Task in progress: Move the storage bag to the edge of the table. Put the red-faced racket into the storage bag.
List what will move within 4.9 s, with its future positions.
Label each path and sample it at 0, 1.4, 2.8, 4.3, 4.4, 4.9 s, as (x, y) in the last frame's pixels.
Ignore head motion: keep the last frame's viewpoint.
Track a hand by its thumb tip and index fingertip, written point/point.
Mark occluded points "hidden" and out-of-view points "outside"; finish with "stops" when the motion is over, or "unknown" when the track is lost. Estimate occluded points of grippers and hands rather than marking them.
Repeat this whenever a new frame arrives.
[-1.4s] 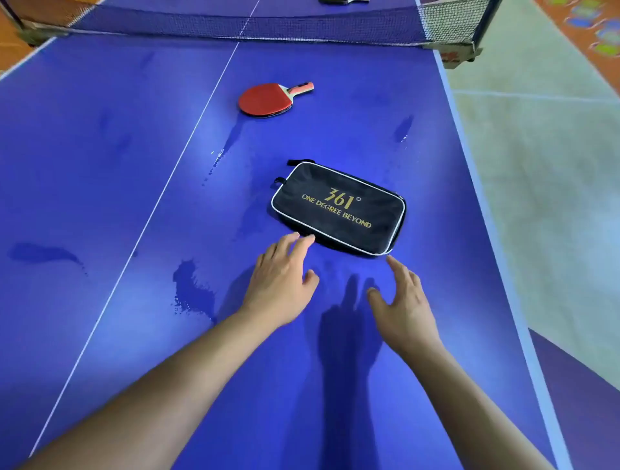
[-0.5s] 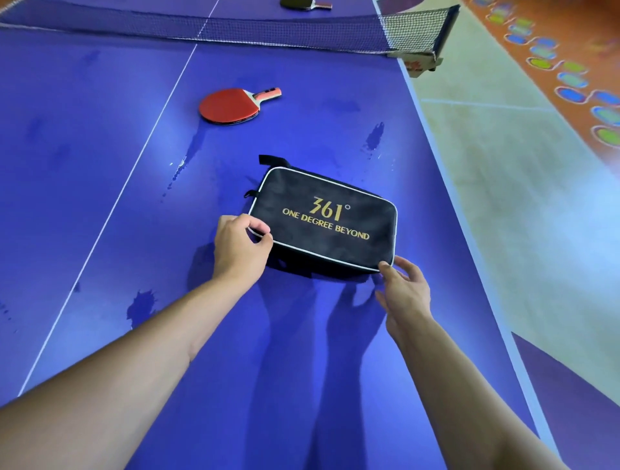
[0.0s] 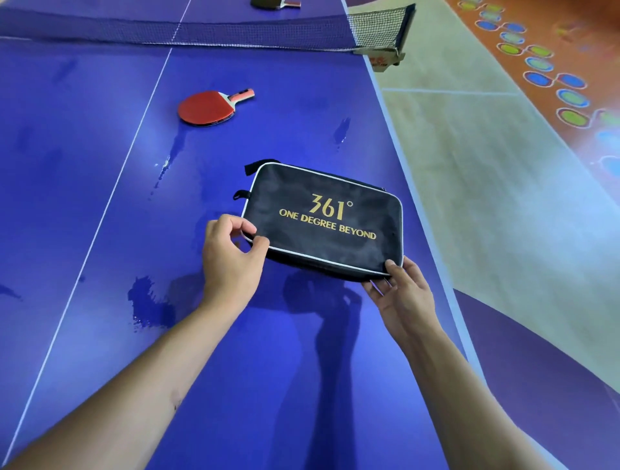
black 361° storage bag: (324, 219) (412, 405) (414, 427) (373, 426) stops
left hand: (257, 239)/(252, 231) (353, 433)/(328, 417) outside/(348, 449) (483, 253)/(469, 238) (474, 230)/(461, 216) (408, 150)/(397, 143)
right hand: (384, 264)/(385, 258) (513, 450)/(508, 441) outside/(533, 467) (517, 218)/(494, 193) (502, 197)/(478, 174) (424, 122)/(405, 112)

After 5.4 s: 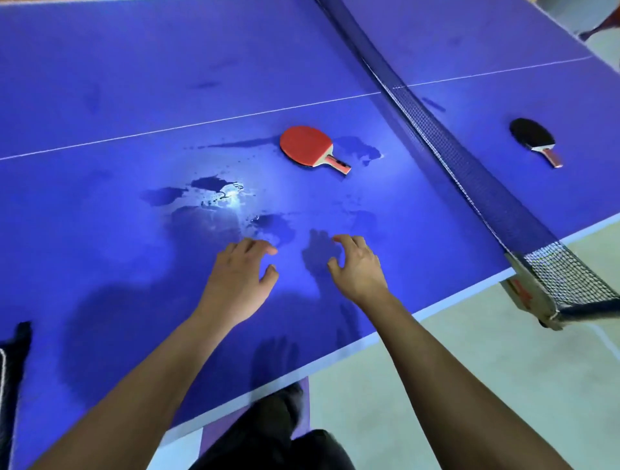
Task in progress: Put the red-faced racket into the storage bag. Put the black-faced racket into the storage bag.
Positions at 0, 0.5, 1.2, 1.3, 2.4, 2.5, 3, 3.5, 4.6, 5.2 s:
red-faced racket: (310, 147) (310, 147) (301, 153) (298, 161) outside outside outside outside stops
left hand: (266, 270)/(267, 257) (297, 220)/(289, 218) (294, 224)/(285, 226) (292, 225)/(285, 227) outside outside outside outside outside/(358, 456) (569, 320)/(552, 310)
right hand: (333, 261)/(336, 241) (342, 189)/(342, 175) (329, 174)/(333, 169) (327, 185)/(330, 181) (39, 401)/(45, 382) (15, 410)/(24, 392) outside outside (426, 457)/(435, 423) outside/(614, 308)

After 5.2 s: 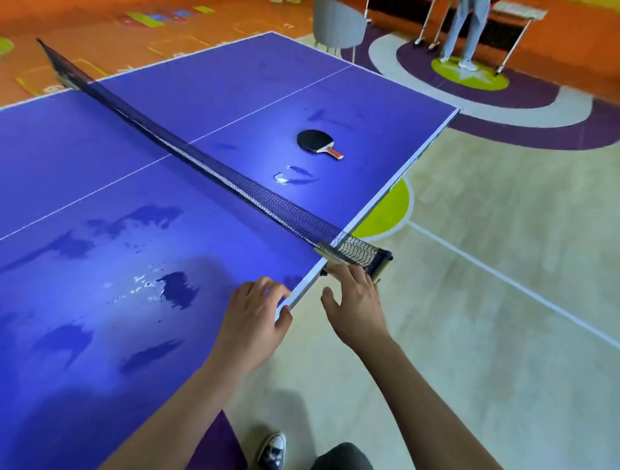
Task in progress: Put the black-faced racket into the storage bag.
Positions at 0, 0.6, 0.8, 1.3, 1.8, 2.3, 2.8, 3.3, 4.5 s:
black-faced racket: (317, 142) (317, 142) (317, 142) (317, 142) (316, 140) (296, 146) (252, 228) (161, 456) outside
left hand: (282, 308)/(282, 302) (378, 198)/(372, 198) (362, 185)/(356, 186) (349, 169)/(342, 172) (343, 184)/(336, 188) (337, 175)/(328, 181) (329, 260)/(316, 264) outside unknown
right hand: (329, 290)/(328, 275) (389, 193)/(386, 183) (374, 174)/(371, 167) (353, 154)/(347, 150) (332, 155)/(333, 150) (325, 160)/(324, 157) (305, 228)/(294, 219) (257, 415)/(239, 400) outside

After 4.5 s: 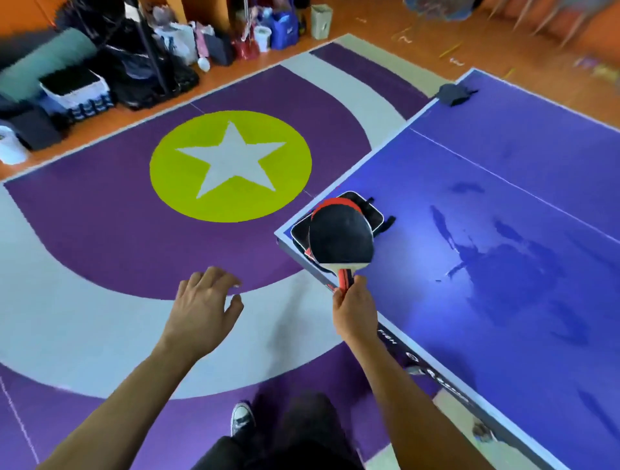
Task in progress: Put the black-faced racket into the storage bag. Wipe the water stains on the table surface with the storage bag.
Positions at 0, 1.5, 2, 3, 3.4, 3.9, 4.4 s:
left hand: (234, 297)/(235, 290) (256, 123)/(263, 129) (315, 77)/(320, 84) (388, 27)/(388, 35) (421, 31)/(420, 40) (455, 34)/(456, 39) (470, 38)/(467, 49)
right hand: (341, 288)/(351, 289) (293, 168)/(308, 167) (340, 103)/(352, 101) (405, 52)/(413, 54) (435, 65)/(442, 70) (456, 70)/(461, 76) (454, 77)/(455, 83)

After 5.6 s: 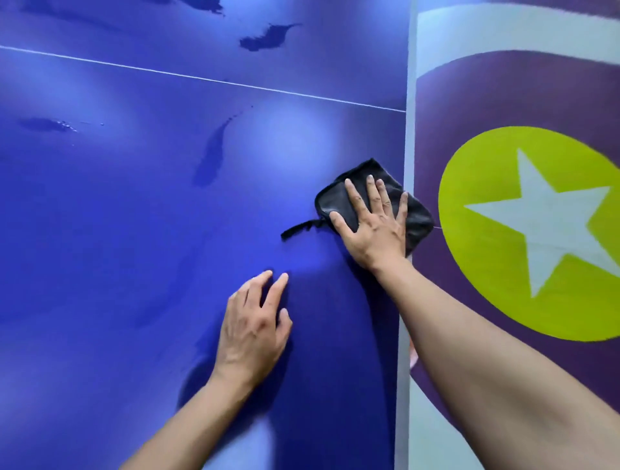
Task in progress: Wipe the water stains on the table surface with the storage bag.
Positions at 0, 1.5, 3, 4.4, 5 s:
dark gray cloth pouch with loop: (373, 208) (354, 269) (324, 453) (320, 175) (221, 440)
left hand: (279, 309)/(277, 280) (275, 230)/(275, 203) (251, 392)/(258, 369) (187, 209)/(188, 191) (174, 222)/(182, 198)
right hand: (336, 214)/(352, 182) (314, 274)/(334, 242) outside/(293, 434) (278, 180)/(290, 151) (158, 459)/(181, 410)

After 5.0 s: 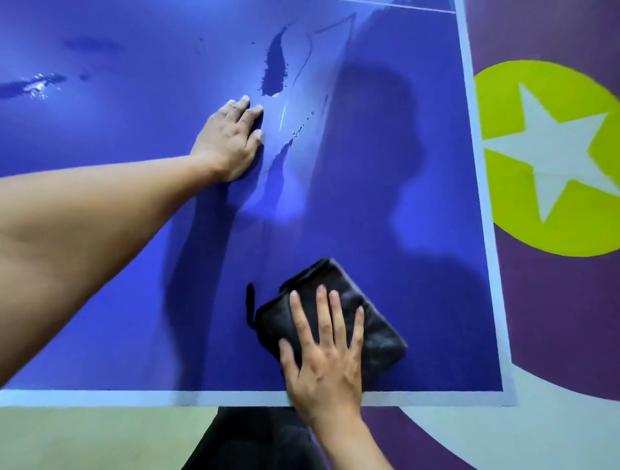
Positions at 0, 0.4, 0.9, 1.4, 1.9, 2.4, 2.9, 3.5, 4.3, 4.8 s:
dark gray cloth pouch with loop: (329, 328) (325, 212) (337, 21) (303, 29) (267, 202) (252, 338) (256, 110) (252, 0) (166, 256) (148, 232)
left hand: (257, 129)/(256, 107) (231, 97)/(230, 87) (218, 87)/(217, 66) (216, 87)/(208, 56) (189, 138)/(191, 123) (182, 176)/(185, 156) (162, 96)/(163, 77) (158, 97)/(162, 76) (66, 245)/(78, 224) (38, 174)/(52, 162)
right hand: (286, 339)/(300, 295) (287, 222)/(300, 183) (306, 17)/outside (271, 40)/(275, 12) (231, 224)/(233, 186) (211, 365)/(212, 317) (222, 117)/(231, 85) (220, 6)/outside (126, 277)/(128, 234) (113, 255)/(110, 213)

